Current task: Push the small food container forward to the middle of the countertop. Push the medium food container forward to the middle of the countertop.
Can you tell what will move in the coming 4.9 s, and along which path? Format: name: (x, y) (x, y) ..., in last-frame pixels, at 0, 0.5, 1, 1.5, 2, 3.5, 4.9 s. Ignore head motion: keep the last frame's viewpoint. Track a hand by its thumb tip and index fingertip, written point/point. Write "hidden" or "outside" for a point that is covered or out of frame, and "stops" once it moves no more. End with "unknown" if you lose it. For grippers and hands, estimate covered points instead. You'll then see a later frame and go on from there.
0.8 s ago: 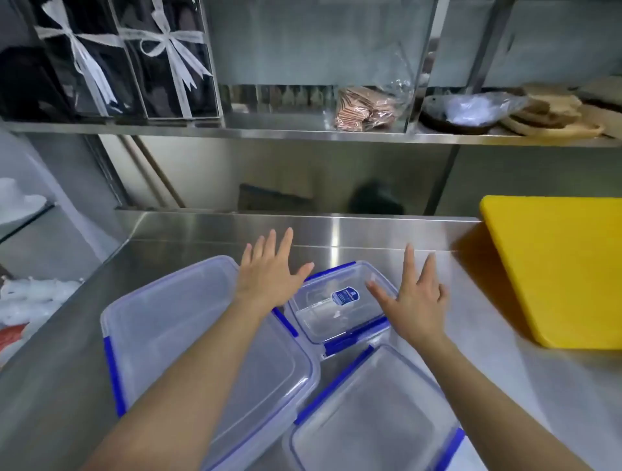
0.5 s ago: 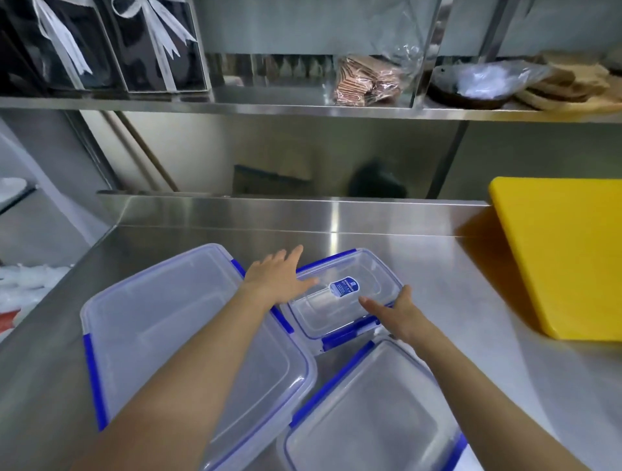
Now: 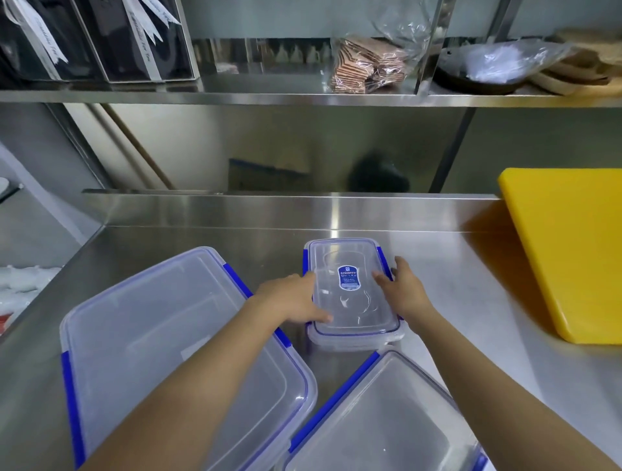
small clear food container with blue label: (350, 291) (349, 285) (345, 247) stops
medium clear food container with blue clips: (384, 425) (384, 425) (384, 425) (384, 425) (371, 449) (448, 383) (454, 251)
left hand: (334, 318)/(317, 282) (340, 344)/(337, 269) (332, 289)/(329, 242) (345, 298)/(338, 255) (393, 374)/(371, 335) outside/(453, 374) (458, 260)/(436, 238)
right hand: (371, 268)/(388, 258) (364, 332)/(363, 271) (353, 283)/(362, 243) (376, 288)/(380, 266) (430, 419)/(424, 385) outside/(493, 372) (470, 276)/(480, 240)

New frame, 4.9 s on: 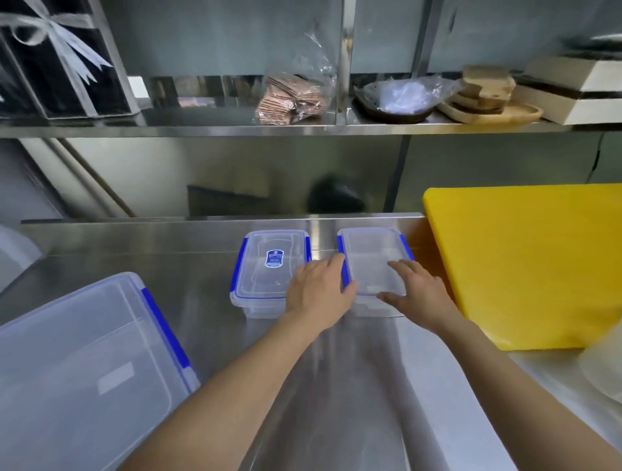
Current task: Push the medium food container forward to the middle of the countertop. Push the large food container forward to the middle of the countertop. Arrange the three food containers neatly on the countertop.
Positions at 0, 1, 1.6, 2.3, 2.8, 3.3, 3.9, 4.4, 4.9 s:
small clear food container with blue label: (272, 270) (272, 270) (272, 270) (272, 270) (272, 270) (272, 270) (272, 270) (266, 268) (253, 268)
large clear food container with blue clips: (83, 384) (108, 397) (104, 376) (120, 307) (116, 291) (66, 293) stops
left hand: (357, 275)/(342, 255) (9, 420)/outside (39, 436)/(42, 336) (57, 400)/(89, 318) (60, 372)/(80, 297) (15, 371)/outside (89, 260)/(92, 245) (250, 284)/(238, 267) (238, 288)/(233, 274)
right hand: (375, 290)/(387, 256) (133, 377)/(171, 336) outside/(163, 348) (121, 385)/(158, 296) (126, 360)/(155, 279) (74, 360)/(113, 280) (182, 270)/(202, 257) (270, 281)/(309, 266) (257, 281)/(294, 267)

